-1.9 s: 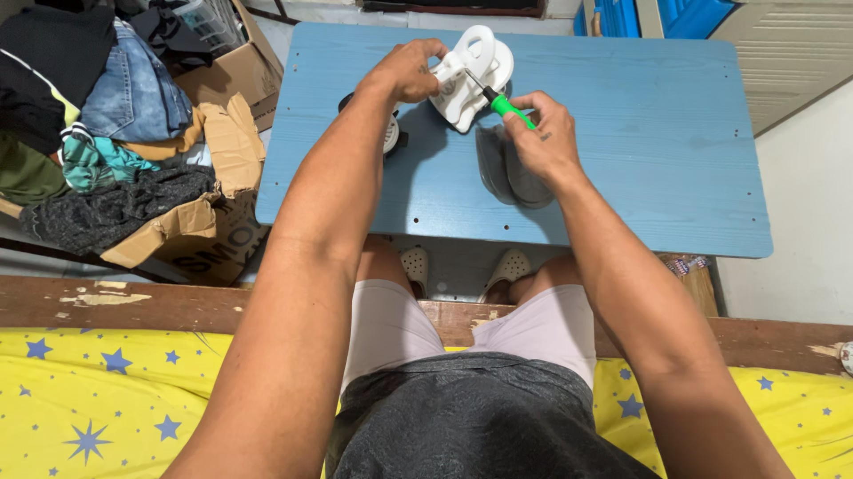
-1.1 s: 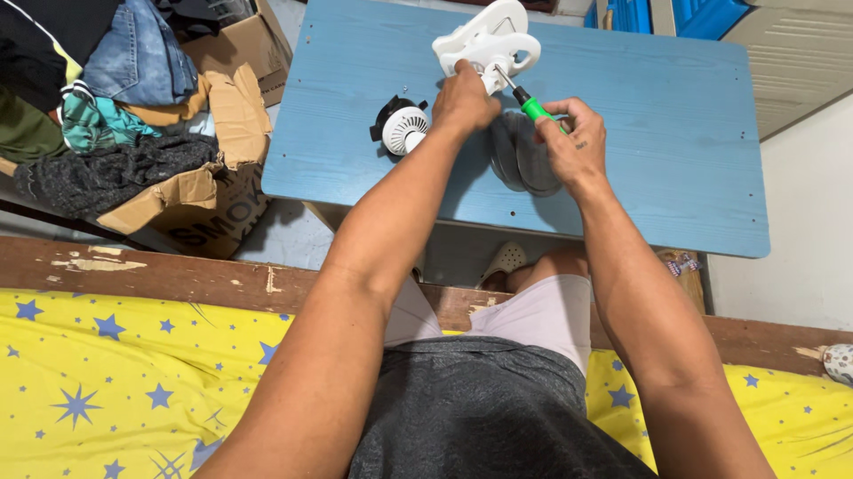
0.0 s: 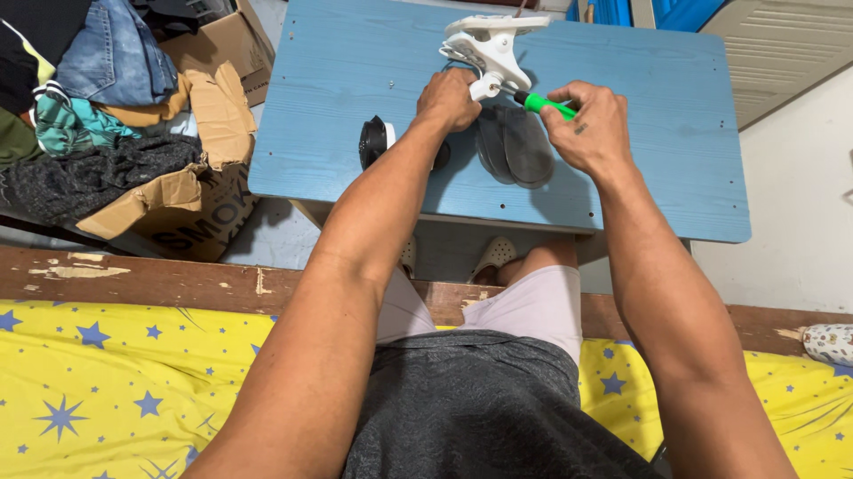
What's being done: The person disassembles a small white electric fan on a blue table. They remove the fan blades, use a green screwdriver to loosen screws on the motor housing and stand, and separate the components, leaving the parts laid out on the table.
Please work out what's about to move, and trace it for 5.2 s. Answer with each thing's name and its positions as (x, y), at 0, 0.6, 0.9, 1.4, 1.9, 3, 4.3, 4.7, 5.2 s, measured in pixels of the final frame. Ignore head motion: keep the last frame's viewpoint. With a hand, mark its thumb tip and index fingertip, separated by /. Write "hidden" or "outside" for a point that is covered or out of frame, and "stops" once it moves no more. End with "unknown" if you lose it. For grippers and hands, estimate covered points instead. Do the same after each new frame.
green-handled screwdriver: (536, 102) (530, 101) (527, 101) (516, 96) (514, 97) (502, 97) stops
black and white fan motor: (378, 142) (377, 140) (378, 143) (365, 142) (359, 142) stops
curved white bracket arm: (481, 89) (480, 83) (481, 87) (467, 80) (461, 81) (455, 81) stops
left hand: (469, 107)/(476, 90) (469, 102)/(471, 86) (470, 104)/(470, 88) (457, 94)/(457, 80) (454, 97)/(454, 77) (448, 98)/(449, 81) stops
right hand: (547, 110)/(554, 96) (541, 107)/(548, 96) (534, 112)/(532, 102) (516, 107)/(536, 118) (514, 109)/(541, 94) (498, 120)/(530, 94) (509, 104)/(536, 108) (509, 104)/(516, 96) (504, 99)/(529, 97)

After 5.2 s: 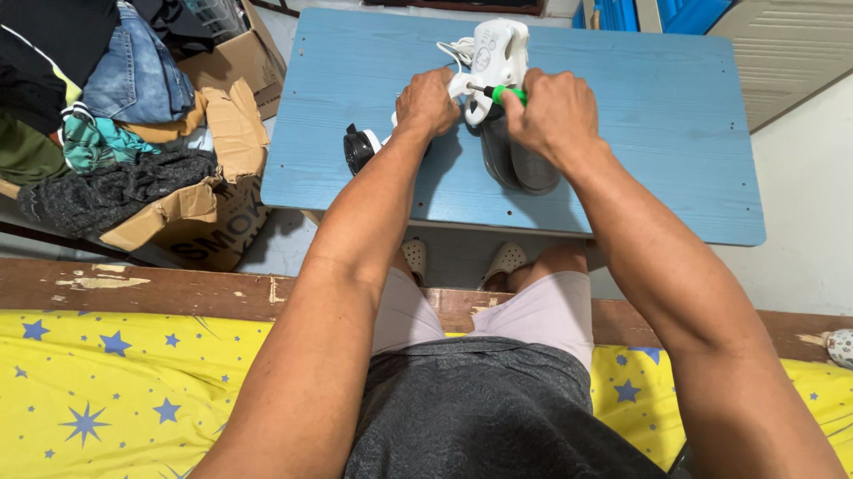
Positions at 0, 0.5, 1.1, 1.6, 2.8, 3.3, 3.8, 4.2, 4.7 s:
green-handled screwdriver: (505, 94) (510, 94) (507, 93) (509, 94) (546, 105) (569, 128) (552, 134) (572, 144) (572, 144)
white fan clamp base: (497, 60) (496, 59) (494, 58) (496, 57) (505, 58) (498, 54) (506, 61) (515, 56) (533, 55)
black and white fan motor: (361, 148) (360, 147) (357, 147) (358, 145) (359, 138) (361, 139) (362, 140) (376, 146) (432, 167)
curved white bracket arm: (457, 85) (458, 84) (455, 85) (456, 85) (460, 72) (459, 66) (464, 72) (474, 80) hidden
left hand: (448, 105)/(451, 91) (447, 106)/(451, 90) (445, 103)/(448, 89) (446, 104)/(448, 90) (454, 92)/(448, 60) (459, 85)/(445, 58) (466, 80)/(459, 66) (484, 92)/(476, 65) (505, 92)/(499, 70)
right hand: (508, 102)/(534, 100) (494, 98)/(534, 94) (503, 102)/(533, 103) (497, 106)/(531, 92) (555, 121)/(565, 119) (575, 142)/(584, 138) (559, 151)/(575, 132) (503, 96)/(505, 87) (517, 82)/(519, 81)

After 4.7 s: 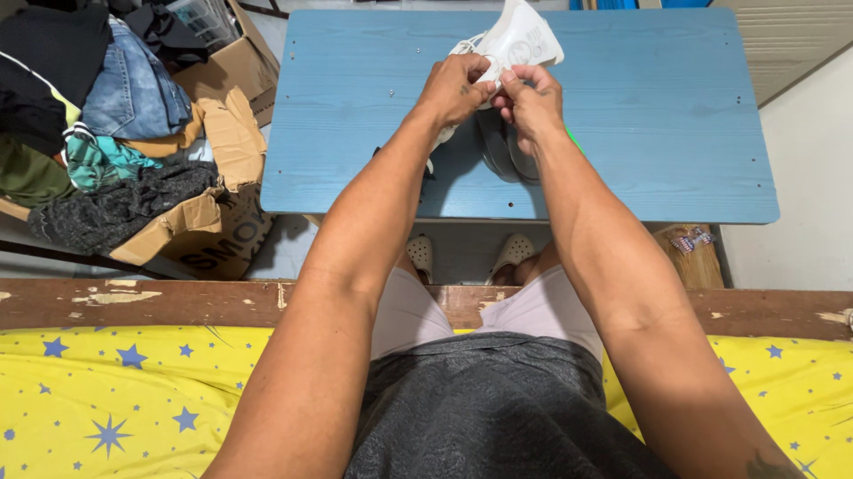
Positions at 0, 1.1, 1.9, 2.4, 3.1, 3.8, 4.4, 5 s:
white fan clamp base: (520, 44) (525, 65) (522, 65) (516, 68) (514, 58) stops
black and white fan motor: (426, 165) (424, 165) (409, 158) stops
curved white bracket arm: hidden (440, 123) (436, 87) (435, 68) (350, 97) (357, 119) (365, 106) (375, 108)
curved white bracket arm: hidden (483, 107) (484, 108) (479, 113) (479, 90) stops
left hand: (494, 84)/(487, 62) (481, 87)/(484, 58) (450, 62)/(456, 77) (438, 54)/(449, 43) (351, 83)/(350, 77) (361, 108)/(358, 100) (366, 98)/(360, 92) (378, 101)/(366, 97)
right hand: (505, 73)/(508, 71) (520, 81)/(522, 81) (518, 86)/(530, 83) (507, 73)/(520, 62) (401, 110)/(400, 105) (390, 162)/(391, 151) (400, 87)/(401, 82) (410, 73)/(418, 73)

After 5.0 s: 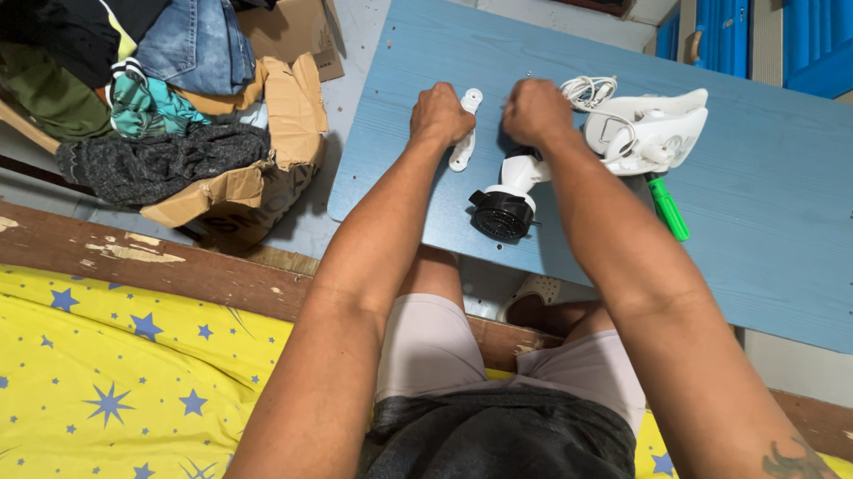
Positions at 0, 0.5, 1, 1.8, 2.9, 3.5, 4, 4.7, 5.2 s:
white fan clamp base: (648, 132) (648, 132) (648, 132) (644, 141) (664, 137) (668, 132) (700, 135) (703, 129) (706, 123)
curved white bracket arm: (626, 166) (626, 166) (626, 166) (646, 181) (642, 190) (658, 182) (672, 184) (674, 182) (663, 188)
small metal screws: (507, 106) hidden hidden (481, 130) stops
left hand: (468, 122)/(455, 114) (481, 120)/(462, 109) (475, 110)/(460, 100) (610, 154)/(585, 121) (627, 150)/(610, 129) (625, 138)/(605, 128) (672, 121)/(674, 89) (668, 146)/(684, 128) (660, 150)/(704, 128)
right hand: (509, 103)/(515, 104) (520, 92)/(520, 77) (486, 129)/(490, 123) (654, 123)/(657, 123) (645, 155)/(647, 153) (649, 154)/(647, 145) (680, 152)/(678, 148) (675, 153)/(671, 150) (675, 155)/(662, 151)

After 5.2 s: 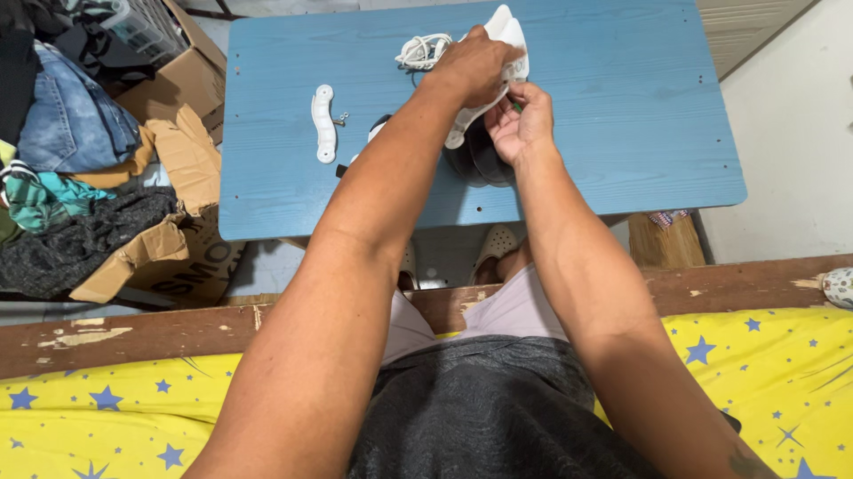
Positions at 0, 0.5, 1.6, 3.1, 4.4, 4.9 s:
white fan clamp base: (507, 44) (506, 43) (496, 58) (484, 67) (493, 63) (490, 64)
curved white bracket arm: (473, 114) (467, 110) (472, 84) (482, 67) stops
left hand: (494, 83)/(524, 49) (495, 90)/(515, 65) (493, 78)/(486, 54) (481, 96)/(478, 69) stops
right hand: (516, 82)/(509, 83) (506, 78)/(505, 73) (506, 64)/(505, 61) (495, 77)/(507, 74) (499, 74)/(499, 78) (504, 76)/(496, 87)

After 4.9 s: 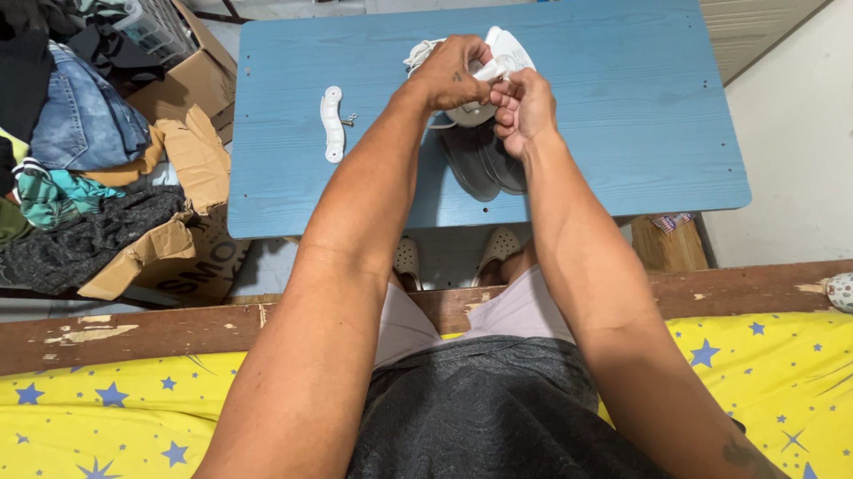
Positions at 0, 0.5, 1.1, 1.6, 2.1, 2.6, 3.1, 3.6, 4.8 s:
white fan clamp base: (498, 65) (500, 63) (499, 63) (501, 62) (501, 64) (502, 63) (489, 64) (481, 58) (468, 61)
curved white bracket arm: (490, 71) (489, 70) (487, 70) (488, 70) (487, 70) (467, 130) (462, 149) (472, 150) (356, 89)
left hand: (493, 94)/(486, 71) (490, 99)/(482, 71) (488, 99)/(482, 72) (485, 101)/(487, 68) (486, 96)/(484, 70) (482, 82)/(486, 65) (472, 97)/(449, 56) (464, 75)/(449, 56) (358, 91)/(354, 83)
right hand: (512, 77)/(503, 88) (511, 76)/(501, 88) (503, 75)/(500, 81) (503, 85)/(506, 86) (513, 81)/(512, 83) (484, 78)/(491, 90) (472, 99)/(480, 125) (452, 140)/(478, 144) (343, 70)/(362, 80)

